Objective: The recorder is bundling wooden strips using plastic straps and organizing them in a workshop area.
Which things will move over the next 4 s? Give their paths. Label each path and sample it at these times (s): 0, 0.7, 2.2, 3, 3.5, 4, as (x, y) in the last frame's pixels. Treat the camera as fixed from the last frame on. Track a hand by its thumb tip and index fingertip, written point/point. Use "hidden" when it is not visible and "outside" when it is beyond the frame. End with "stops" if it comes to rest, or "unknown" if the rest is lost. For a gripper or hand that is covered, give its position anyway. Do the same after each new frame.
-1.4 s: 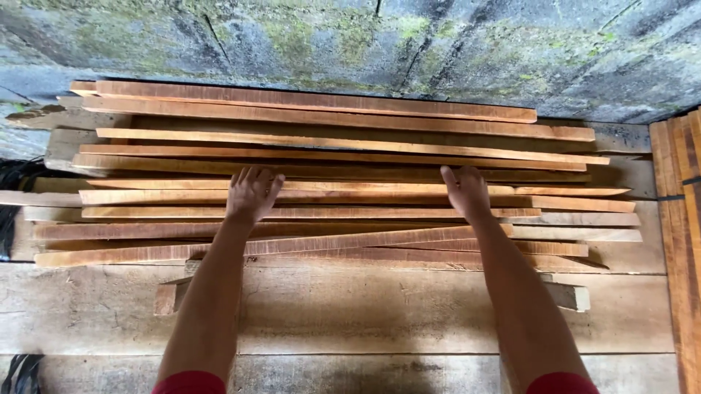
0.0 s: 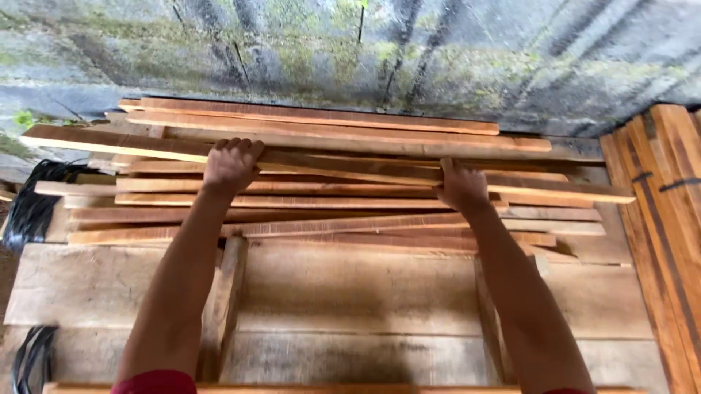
bunch of long wooden strips: (334, 166) (358, 267) (351, 392) (352, 391) (351, 392) outside
left hand: (259, 169)/(257, 148) (237, 299)/(230, 279) outside outside outside outside
right hand: (437, 191)/(445, 166) (489, 297)/(500, 283) outside outside outside outside

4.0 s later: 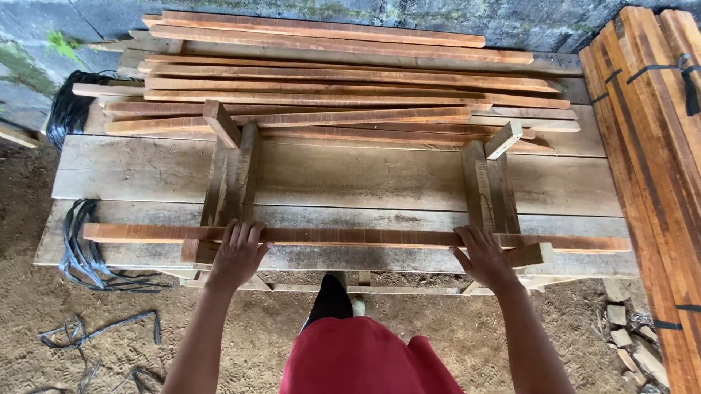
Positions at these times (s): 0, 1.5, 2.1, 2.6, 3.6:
left hand: (270, 246)/(261, 227) (312, 222)/(305, 224) (336, 226)/(323, 227) (314, 148)/(312, 151) (298, 100)/(292, 89)
right hand: (454, 251)/(456, 231) (417, 231)/(425, 235) (398, 235)/(409, 234) (408, 148)/(410, 151) (404, 101)/(410, 92)

